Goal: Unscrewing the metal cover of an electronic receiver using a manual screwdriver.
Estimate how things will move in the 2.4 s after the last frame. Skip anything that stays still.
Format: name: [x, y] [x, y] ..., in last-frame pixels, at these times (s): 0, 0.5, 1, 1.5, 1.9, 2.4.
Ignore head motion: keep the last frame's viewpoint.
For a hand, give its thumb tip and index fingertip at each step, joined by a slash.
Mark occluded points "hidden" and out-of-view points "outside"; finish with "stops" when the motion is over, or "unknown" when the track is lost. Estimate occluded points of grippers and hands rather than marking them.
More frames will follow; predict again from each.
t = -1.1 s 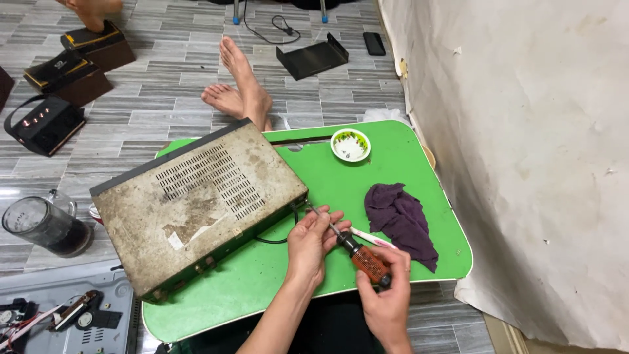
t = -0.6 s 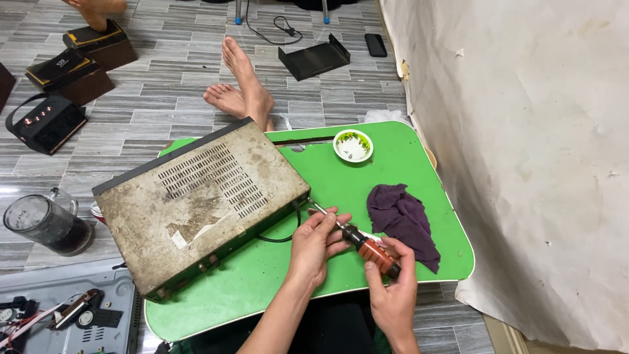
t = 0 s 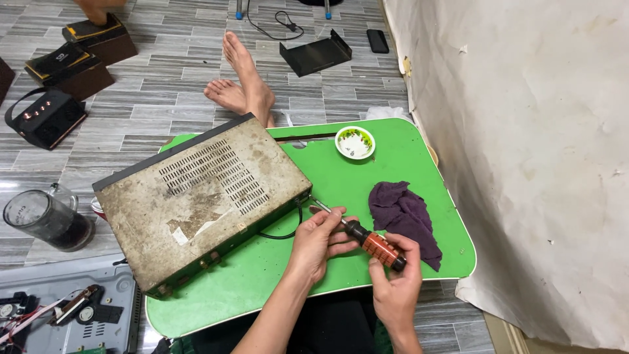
orange and black screwdriver: [365, 238] [363, 239] [331, 253] [295, 296] stops
left hand: [335, 212]/[344, 212] [334, 214]/[347, 213] [330, 215]/[348, 214] [303, 260]/[318, 258] stops
right hand: [374, 265]/[386, 238] [372, 264]/[380, 238] [362, 259]/[365, 238] [318, 196]/[322, 196] [314, 200]/[317, 205] [333, 188]/[332, 186]

